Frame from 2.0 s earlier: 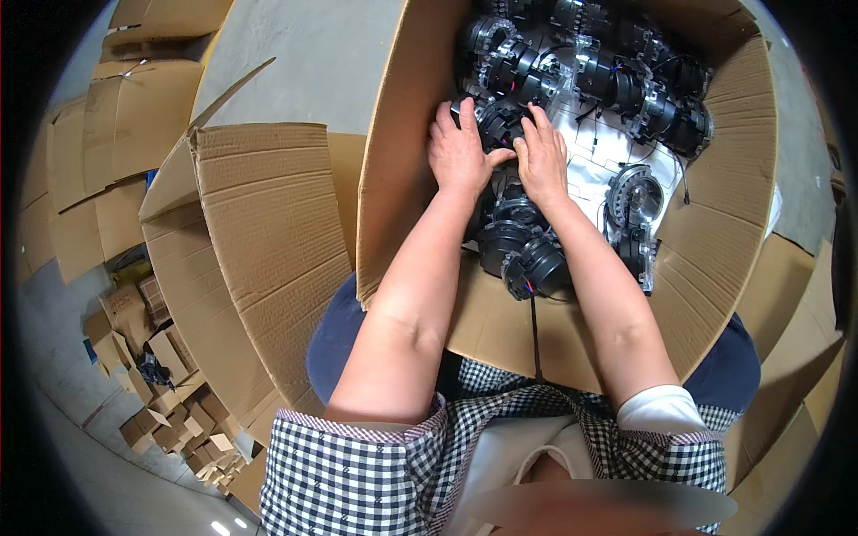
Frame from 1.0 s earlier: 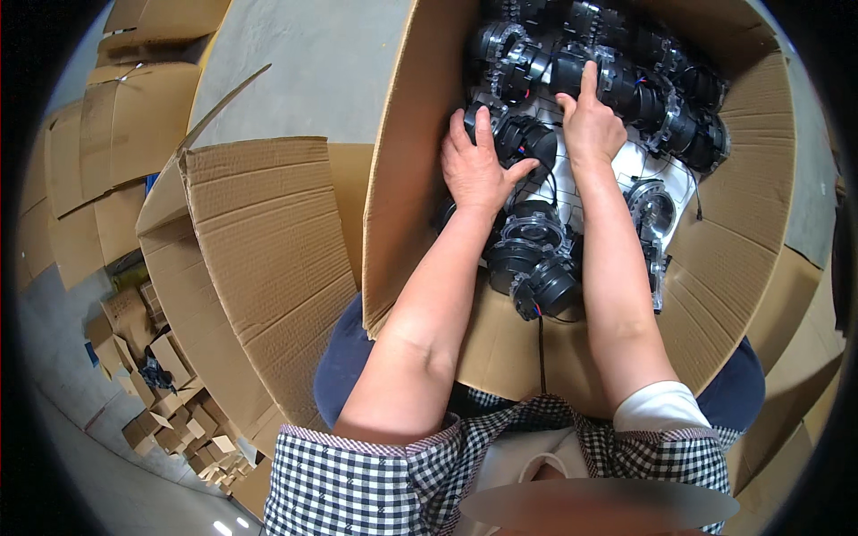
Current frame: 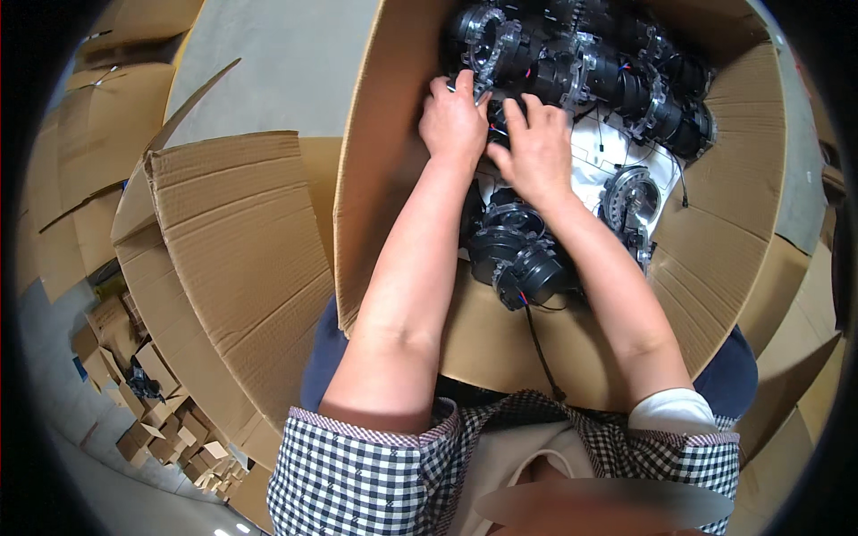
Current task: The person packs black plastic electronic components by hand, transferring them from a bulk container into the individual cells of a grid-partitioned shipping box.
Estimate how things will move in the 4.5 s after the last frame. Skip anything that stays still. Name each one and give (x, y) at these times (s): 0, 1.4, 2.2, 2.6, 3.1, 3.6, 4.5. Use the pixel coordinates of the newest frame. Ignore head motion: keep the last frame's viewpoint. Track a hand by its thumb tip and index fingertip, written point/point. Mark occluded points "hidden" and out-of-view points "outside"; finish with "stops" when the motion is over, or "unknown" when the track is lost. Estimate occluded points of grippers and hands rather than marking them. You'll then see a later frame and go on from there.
black component with clear ring: (485, 110) (471, 92) (455, 95) (456, 96) (465, 108) stops
black component with clear ring: (630, 200) (630, 200) (637, 151) (549, 129) (548, 128) (544, 122) (527, 127)
black component with clear ring: (635, 251) (635, 251) (635, 251) (635, 251) (635, 251) (647, 213) (596, 157)
left hand: (487, 97)/(468, 76) (528, 111)/(552, 84) (531, 100)/(544, 70) (532, 97)/(548, 70) (559, 123)/(556, 77) (561, 126)/(553, 92) (596, 144)/(610, 110)
right hand: (502, 142)/(508, 107) (534, 122)/(535, 107) (644, 165)/(652, 129) (591, 120)/(562, 90) (554, 132)/(550, 117) (653, 218)/(645, 177) (584, 159)/(605, 115)

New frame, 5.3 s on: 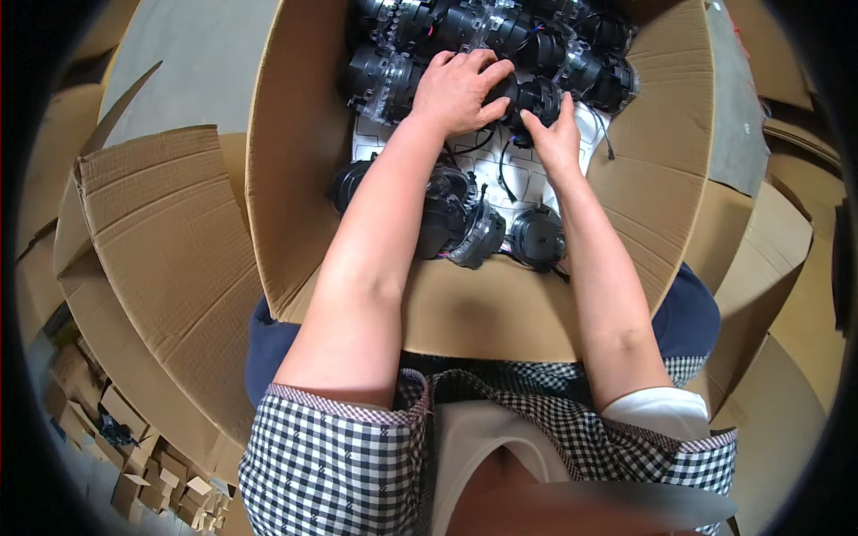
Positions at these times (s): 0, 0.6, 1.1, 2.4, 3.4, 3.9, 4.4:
black component with clear ring: (532, 105) (515, 110) (515, 113) (522, 110) stops
black component with clear ring: (539, 237) (527, 235) (519, 198) (555, 135) (542, 130) (546, 124) (546, 120)
black component with clear ring: (476, 234) (476, 234) (476, 234) (476, 234) (476, 234) (465, 222) (603, 125)
left hand: (504, 100)/(507, 66) (516, 121)/(527, 74) (512, 124)/(524, 82) (546, 61)/(559, 34) (522, 138)/(553, 89) (537, 139)/(570, 94) (534, 138)/(570, 92)
right hand: (522, 112)/(563, 93) (519, 211)/(539, 183) (592, 160)/(597, 143) (561, 154)/(570, 119) (573, 112)/(554, 97) (449, 212)/(470, 192) (608, 168)/(592, 141)

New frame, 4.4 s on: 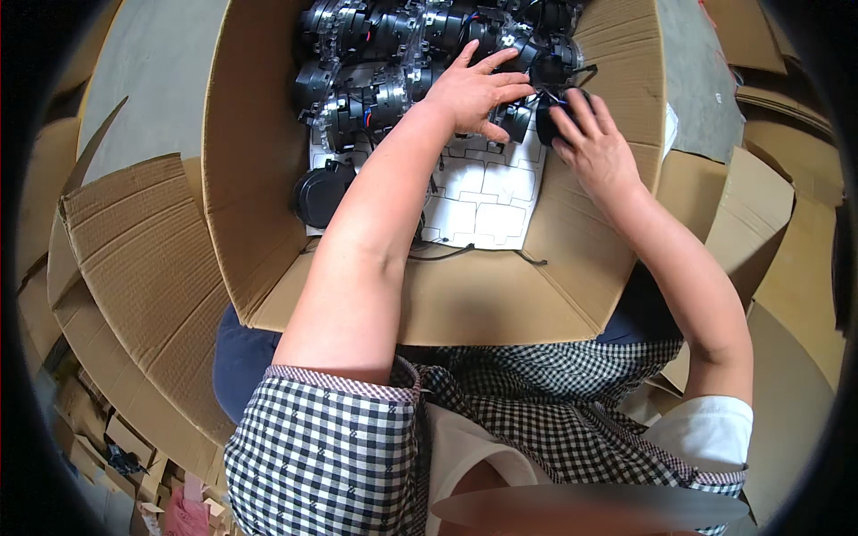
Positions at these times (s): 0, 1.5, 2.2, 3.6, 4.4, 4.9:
black component with clear ring: (563, 118) (546, 144) (557, 126) hidden hidden hidden
left hand: (499, 136)/(531, 89) (371, 113)/(346, 118) (394, 113)/(376, 113) (121, 284)/(118, 265) (237, 274)/(225, 289) (252, 286)/(240, 308)
right hand: (573, 159)/(556, 134) (423, 144)/(416, 133) (515, 154)/(528, 159) (510, 211)/(506, 189) (544, 248)/(554, 232) (549, 257)/(558, 243)

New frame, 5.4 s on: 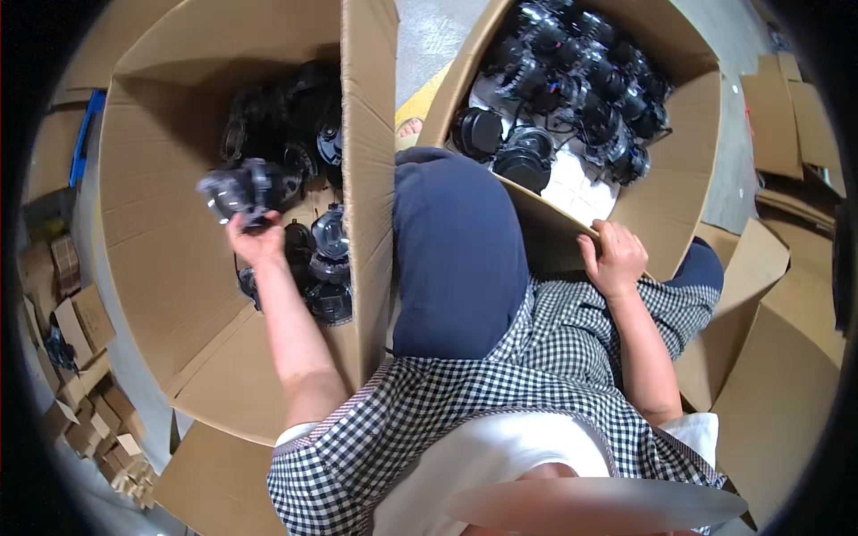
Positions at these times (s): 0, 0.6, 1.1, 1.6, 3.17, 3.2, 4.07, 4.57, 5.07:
black component with clear ring: (244, 192) (673, 222) (596, 178) hidden hidden hidden hidden (583, 233) (583, 233)
black component with clear ring: hidden hidden hidden hidden (572, 167) (572, 159) (586, 160) (555, 165) (586, 184)
black component with clear ring: hidden hidden hidden hidden hidden hidden (366, 273) (325, 244) (269, 202)
left hand: (236, 214)/(238, 206) (688, 188)/(650, 72) (286, 190)/(276, 181) (334, 201)/(337, 195) (613, 223)/(605, 184) (617, 209)/(611, 160) (339, 294)/(339, 281) (312, 255)/(306, 252) (225, 222)/(221, 220)
right hand: (583, 238)/(596, 231) (727, 173)/(693, 102) (621, 172)/(612, 146) (596, 207)/(590, 180) (582, 188)/(582, 169) (586, 191)/(585, 171) (604, 197)/(604, 186) (583, 187)/(583, 176) (583, 183)/(581, 171)

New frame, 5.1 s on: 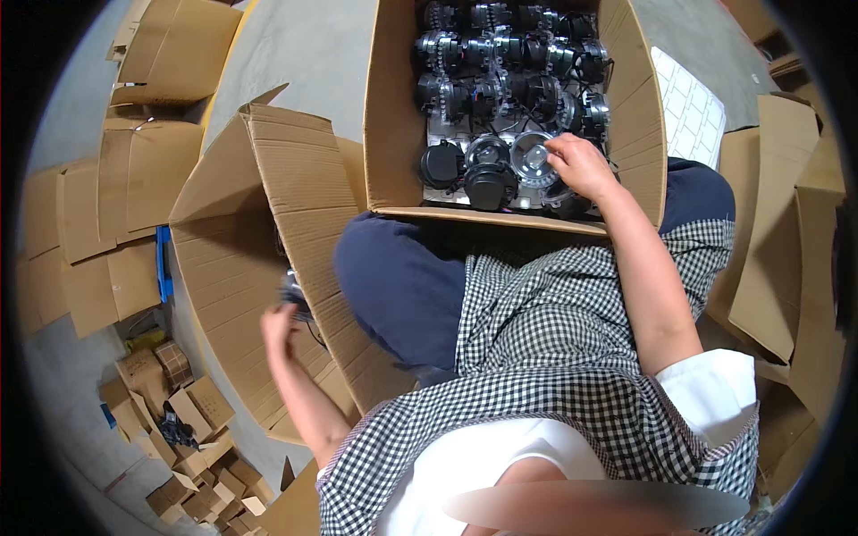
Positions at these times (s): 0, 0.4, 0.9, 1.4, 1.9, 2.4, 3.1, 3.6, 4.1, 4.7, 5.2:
black component with clear ring: (441, 165) (434, 175) (425, 189) (440, 189) (452, 170) (441, 184) (429, 177) (422, 169) (423, 158) (398, 168) (398, 168)
black component with clear ring: (535, 157) (515, 151) (462, 140) (462, 140) (462, 140) (462, 140) (462, 140) (471, 156) (465, 152) (442, 143) (440, 153)
black component with clear ring: (296, 297) (458, 151) (561, 158) (586, 157) (586, 157) (586, 157) (586, 157) (586, 157) (586, 157) (591, 163) (537, 135)
left hand: (272, 323)/(271, 322) (396, 191)/(378, 145) (415, 179)/(395, 166) (428, 201)/(410, 167) (403, 149)/(396, 139) (422, 161)/(397, 140) (447, 176)/(425, 137) (442, 178)/(426, 138) (450, 161)/(428, 120) (457, 182)/(463, 133) (459, 181)/(462, 133)
right hand: (530, 158)/(525, 147) (485, 159)/(479, 68) (525, 162)/(527, 152) (474, 177)/(456, 151) (457, 152)/(476, 134) (437, 181)/(462, 151) (445, 195)/(442, 178) (508, 171)/(498, 149) (485, 170)/(489, 164) (559, 161)/(544, 130) (545, 144)/(550, 102)

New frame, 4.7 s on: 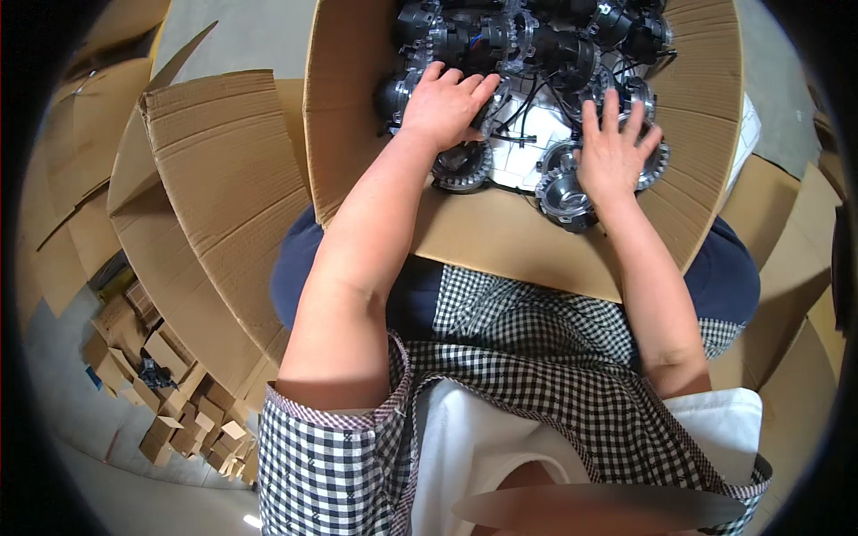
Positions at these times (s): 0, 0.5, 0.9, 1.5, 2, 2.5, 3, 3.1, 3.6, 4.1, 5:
black component with clear ring: (597, 91) (597, 91) (597, 91) (597, 91) (597, 91) (597, 91) (597, 91) (592, 86) (591, 71) stops
black component with clear ring: (633, 157) (588, 113) (545, 108) (526, 120) (514, 116) (510, 117) hidden hidden hidden hidden (510, 110)
black component with clear ring: (563, 161) (563, 161) (563, 161) (563, 161) (579, 159) (562, 160) (580, 139) (567, 133) (568, 133) (557, 131) hidden
black component with clear ring: hidden hidden hidden (631, 190) (631, 190) (631, 190) (631, 190) (631, 190) (619, 185) (610, 181) (597, 147)
left hand: (475, 128)/(496, 76) (477, 128)/(494, 76) (482, 128)/(498, 74) (511, 144)/(535, 90) (508, 141)/(534, 95) (515, 150)/(539, 95) (548, 160)/(574, 107) (547, 161)/(569, 107) (547, 156)/(569, 97) (542, 152)/(570, 98) (569, 166)/(592, 119)
right hand: (598, 140)/(592, 101) (594, 128)/(614, 81) (582, 105)/(566, 90) (530, 106)/(525, 93) (582, 163)/(579, 148) (578, 139)/(566, 121) (569, 127)/(556, 99) (577, 130)/(593, 103) (588, 111)/(599, 97) (615, 159)/(616, 146) (599, 119)/(602, 107)

